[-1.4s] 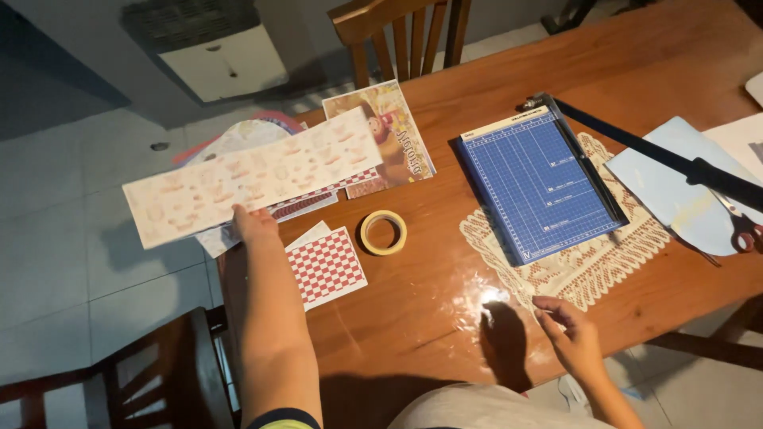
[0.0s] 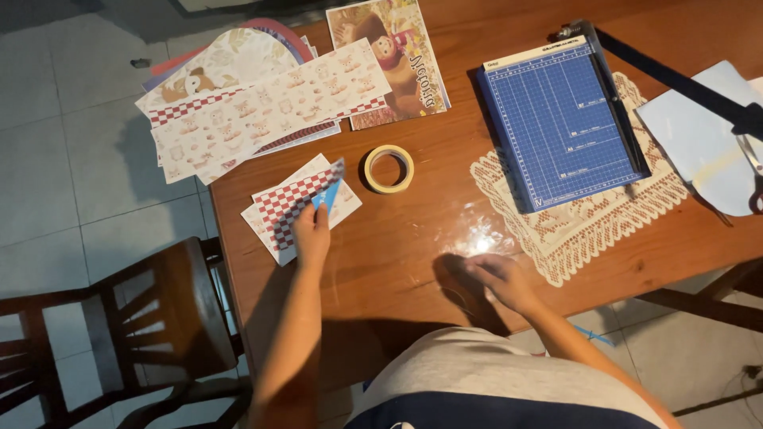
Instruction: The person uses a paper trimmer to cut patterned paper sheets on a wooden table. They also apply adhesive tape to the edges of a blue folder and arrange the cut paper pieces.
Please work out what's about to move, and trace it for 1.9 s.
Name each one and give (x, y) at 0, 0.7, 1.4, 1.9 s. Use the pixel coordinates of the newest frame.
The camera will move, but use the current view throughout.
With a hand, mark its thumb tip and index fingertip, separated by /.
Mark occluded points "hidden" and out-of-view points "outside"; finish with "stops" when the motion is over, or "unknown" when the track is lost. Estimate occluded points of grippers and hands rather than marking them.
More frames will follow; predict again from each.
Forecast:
blue folder with red checkered cover: (298, 210) (386, 246) stops
left hand: (326, 207)/(329, 216) (426, 267)/(421, 254) (426, 265)/(422, 253) (428, 267)/(428, 256)
right hand: (466, 267)/(465, 265) (418, 290)/(416, 250) (417, 281)/(420, 249) (425, 282)/(424, 252)

